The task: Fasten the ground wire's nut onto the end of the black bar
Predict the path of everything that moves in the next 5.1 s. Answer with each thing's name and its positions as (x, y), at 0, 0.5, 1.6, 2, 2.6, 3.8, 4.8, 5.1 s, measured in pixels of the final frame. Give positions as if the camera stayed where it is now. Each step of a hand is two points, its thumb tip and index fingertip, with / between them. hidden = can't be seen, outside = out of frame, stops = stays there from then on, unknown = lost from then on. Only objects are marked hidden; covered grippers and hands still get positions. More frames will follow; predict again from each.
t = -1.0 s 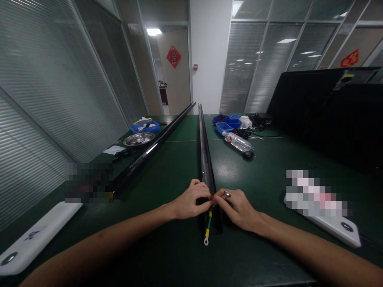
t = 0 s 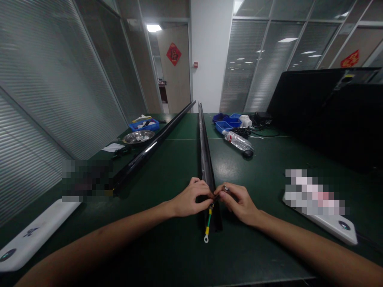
right hand: (221, 193)/(216, 196) (221, 188)/(217, 197) (219, 189)/(217, 198) (218, 190)/(216, 198) (216, 190)/(219, 201) (215, 202)/(215, 205) stops

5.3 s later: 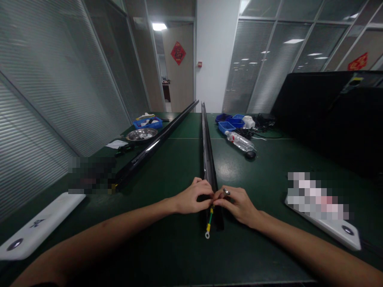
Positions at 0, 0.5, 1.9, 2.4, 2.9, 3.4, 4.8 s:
right hand: (215, 203)/(216, 204) (220, 195)/(214, 198) (222, 196)/(219, 201) (221, 194)/(218, 201) (221, 194)/(218, 201) (221, 196)/(218, 202) (221, 198)/(219, 203)

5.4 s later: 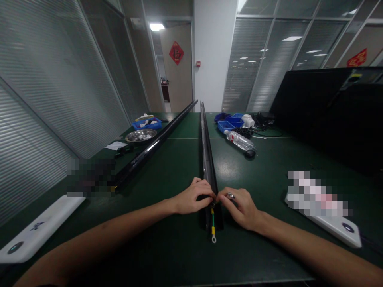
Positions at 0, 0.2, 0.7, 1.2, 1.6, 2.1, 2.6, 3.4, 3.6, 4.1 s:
small metal wrench: (230, 196) (229, 194) (231, 197) (231, 194) (231, 194) (229, 194) (229, 192) (228, 186) stops
right hand: (221, 198)/(218, 203) (220, 196)/(218, 202) (221, 198)/(218, 203) (221, 197)/(219, 203) (221, 196)/(219, 203) (220, 197)/(219, 205) (220, 194)/(219, 202) stops

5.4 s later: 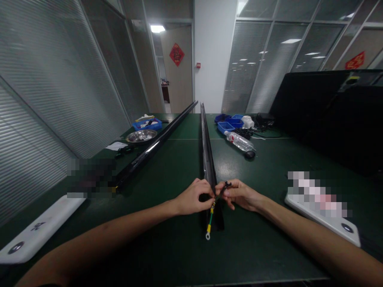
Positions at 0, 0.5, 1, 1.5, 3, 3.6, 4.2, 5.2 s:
right hand: (225, 195)/(218, 189) (224, 197)/(217, 191) (221, 201)/(216, 198) (220, 202)/(218, 200) (219, 202)/(217, 200) (219, 201)/(217, 199) (218, 201)/(216, 200) (215, 202)/(216, 204)

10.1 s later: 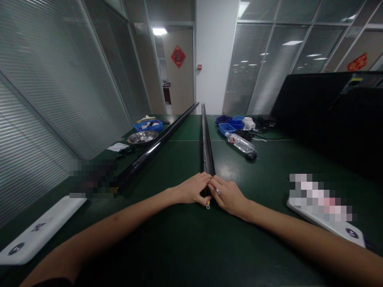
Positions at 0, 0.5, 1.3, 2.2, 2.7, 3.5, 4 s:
long black bar: (207, 151) (207, 147) (207, 146) (209, 163) stops
green-yellow ground wire: (209, 202) (208, 190) (210, 191) (220, 228) (221, 227) (219, 228) (217, 226)
small metal wrench: (218, 191) (221, 172) (222, 169) (235, 197) (232, 194) (229, 196) (229, 197)
left hand: (210, 202)/(212, 191) (212, 181)/(213, 181) (207, 177)/(210, 182) (212, 205)/(215, 213) (214, 204)/(216, 209) stops
right hand: (211, 188)/(208, 189) (213, 173)/(213, 180) (212, 169)/(213, 180) (222, 199)/(219, 211) (220, 196)/(220, 208) (221, 198)/(219, 205) (221, 199)/(219, 205)

